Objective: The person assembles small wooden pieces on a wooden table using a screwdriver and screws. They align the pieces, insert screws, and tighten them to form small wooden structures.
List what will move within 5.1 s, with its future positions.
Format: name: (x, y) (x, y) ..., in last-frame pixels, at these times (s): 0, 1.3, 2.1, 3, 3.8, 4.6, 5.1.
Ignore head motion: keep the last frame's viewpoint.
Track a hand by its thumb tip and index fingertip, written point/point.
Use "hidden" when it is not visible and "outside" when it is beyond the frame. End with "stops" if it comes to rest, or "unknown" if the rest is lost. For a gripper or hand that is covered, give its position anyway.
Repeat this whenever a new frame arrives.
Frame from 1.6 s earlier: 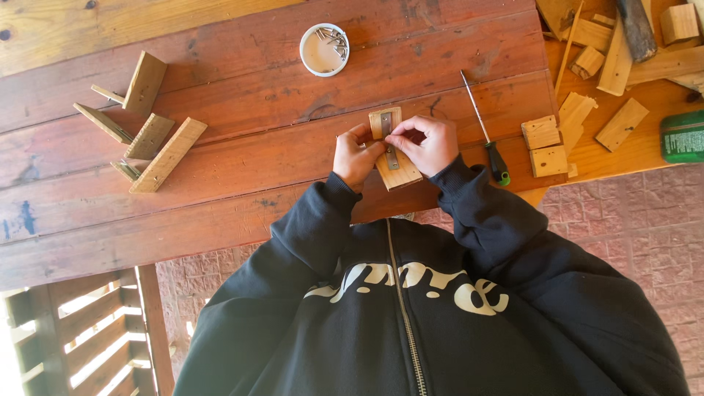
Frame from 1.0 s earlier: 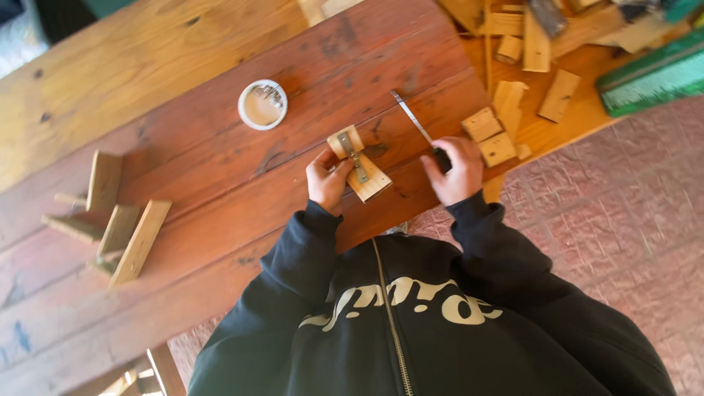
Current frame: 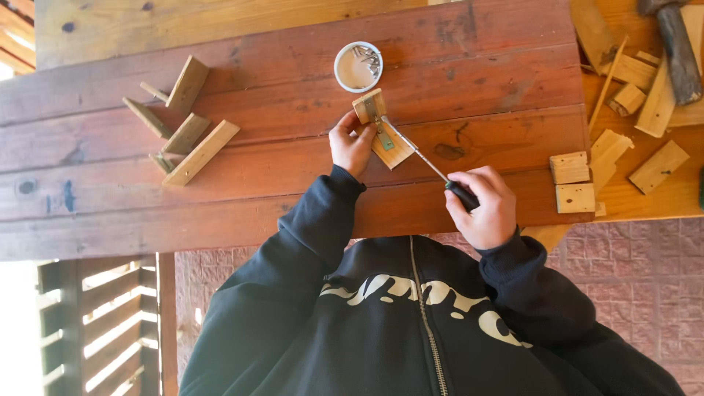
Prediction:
screwdriver with black and green handle: (432, 167) (410, 169) (411, 169) (413, 172) (438, 170) (496, 159) (488, 162)
two wooden pieces joined by a metal bracket: (383, 132) (373, 137) (381, 140) (382, 142) (410, 136) (420, 130) (389, 165)
left hand: (376, 126)/(370, 110) (361, 130)/(353, 114) (365, 134)/(357, 116) (366, 135)/(358, 117) (398, 128)/(394, 111) (408, 121)/(403, 104) (371, 159)/(361, 145)
right hand: (450, 190)/(450, 176) (427, 186)/(429, 173) (432, 187)/(431, 179) (427, 193)/(435, 184) (452, 193)/(456, 188) (495, 187)/(499, 182) (444, 179)/(454, 154)

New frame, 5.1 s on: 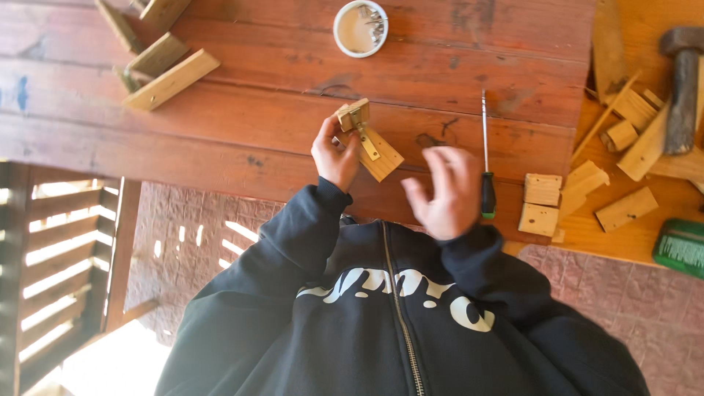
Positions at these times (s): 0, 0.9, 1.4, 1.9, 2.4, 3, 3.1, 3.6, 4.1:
two wooden pieces joined by a metal bracket: (370, 143) (247, 161) (172, 169) (137, 153) (129, 145) (139, 139) (136, 135) stops
left hand: (352, 132)/(346, 115) (252, 172)/(243, 155) (168, 179)/(156, 166) (115, 159)/(125, 148) (108, 145)/(122, 140) (137, 142)/(140, 138) (136, 139)/(138, 133) (129, 134)/(130, 131) (127, 132)/(131, 132)
right hand: (418, 171)/(433, 148) (269, 185)/(252, 167) (213, 177)/(197, 172) (173, 152)/(155, 152) (160, 141)/(147, 142) (145, 131)/(146, 135) (142, 129)/(142, 133) (154, 127)/(146, 130) (156, 125)/(145, 127)

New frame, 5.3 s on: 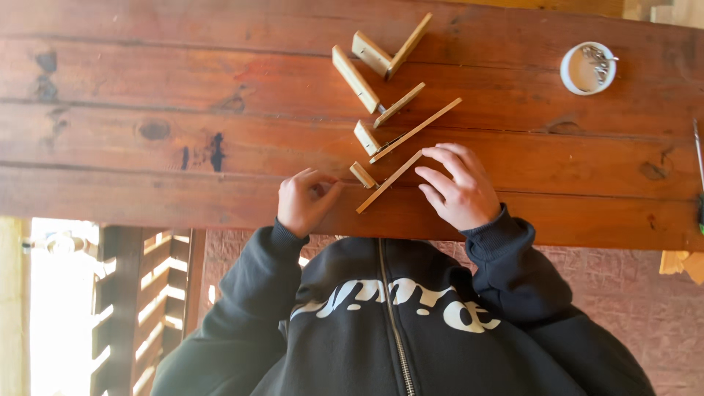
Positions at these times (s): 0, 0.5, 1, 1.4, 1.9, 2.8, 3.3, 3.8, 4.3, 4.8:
left hand: (341, 189)/(338, 185) (378, 198)/(375, 192) (474, 226)/(470, 213) (536, 225)/(529, 200) (559, 215)/(547, 182) (608, 218)/(595, 193) (567, 218)/(554, 197) (504, 258)/(485, 246) (391, 275)/(380, 268) (332, 251)/(331, 242)
right hand: (421, 182)/(417, 171) (430, 213)/(435, 194) (487, 220)/(497, 192) (562, 225)/(579, 198) (586, 213)/(612, 185) (631, 218)/(652, 189) (599, 222)/(613, 191) (533, 238)/(533, 209) (448, 248)/(448, 219) (424, 205)/(421, 186)

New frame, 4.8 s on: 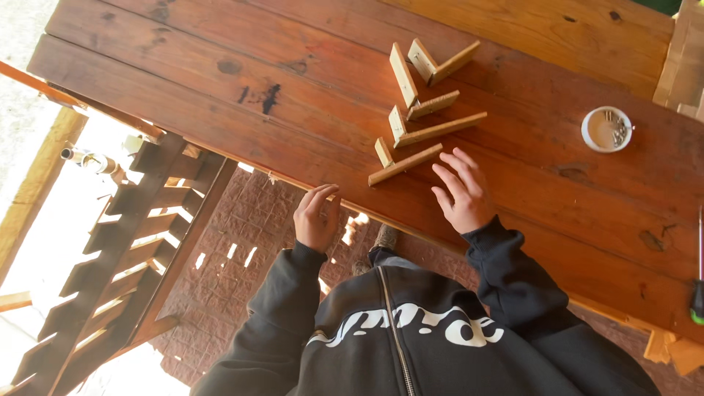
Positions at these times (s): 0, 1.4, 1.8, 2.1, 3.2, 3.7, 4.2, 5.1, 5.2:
two wooden pieces joined by a metal bracket: (399, 163) (391, 171) (398, 184) (438, 198) (586, 226) (614, 232) (624, 248) stops
left hand: (338, 196)/(340, 187) (384, 164)/(392, 156) (393, 174)/(401, 168) (431, 188)/(443, 183) (587, 215)/(587, 207) (620, 234)/(611, 223) (625, 253)/(608, 233) (621, 239)/(618, 237) (622, 239)/(620, 237)
right hand: (431, 186)/(434, 164) (404, 165)/(402, 168) (411, 173)/(410, 179) (449, 187)/(448, 189) (602, 232)/(601, 223) (628, 238)/(625, 236) (643, 250)/(642, 246) (632, 265)/(634, 247) (623, 266)/(629, 248)

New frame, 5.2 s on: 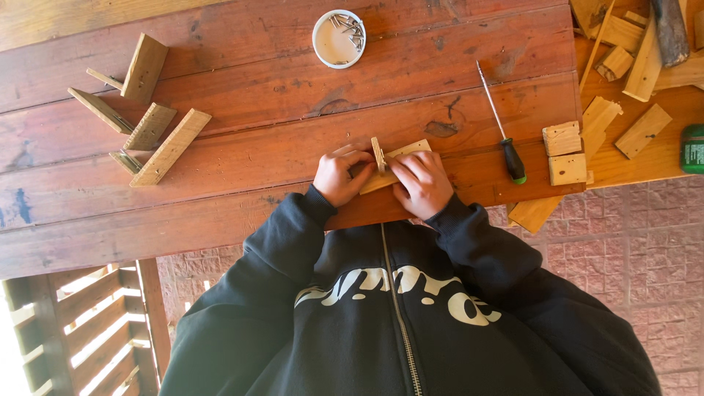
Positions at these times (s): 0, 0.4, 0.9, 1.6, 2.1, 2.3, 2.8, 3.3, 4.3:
screwdriver with black and green handle: (499, 124) (499, 124) (499, 124) (498, 128) (490, 129) (473, 128) (428, 155) (441, 165) (447, 171)
two wooden pieces joined by a metal bracket: (387, 168) (387, 167) (391, 166) (399, 169) (404, 164) (403, 164) stops
right hand: (400, 180)/(388, 164) (388, 186)/(386, 159) (389, 187)/(391, 171) (505, 153)/(516, 140) (505, 146)/(511, 133) (500, 146)/(500, 135) (456, 174)/(449, 166) (471, 181)/(465, 167) (477, 179)/(467, 170)

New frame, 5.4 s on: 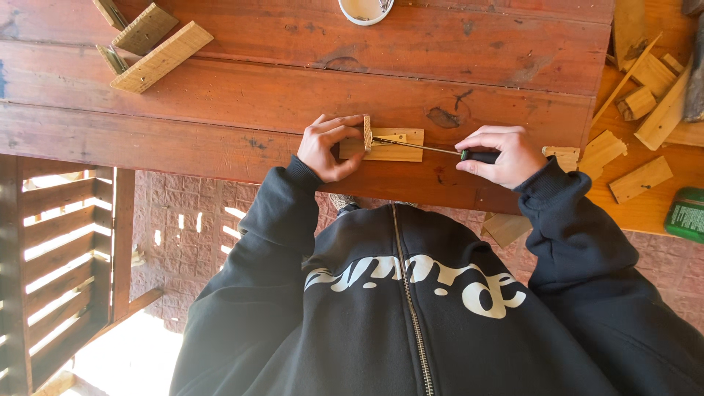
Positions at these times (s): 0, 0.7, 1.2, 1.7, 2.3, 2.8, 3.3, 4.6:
right hand: (460, 162)/(457, 149) (471, 153)/(457, 149) (468, 156)/(461, 141) (473, 150)/(461, 144) (469, 152)/(459, 140) (465, 155)/(461, 142) (464, 146)/(457, 147) (465, 161)/(457, 148)

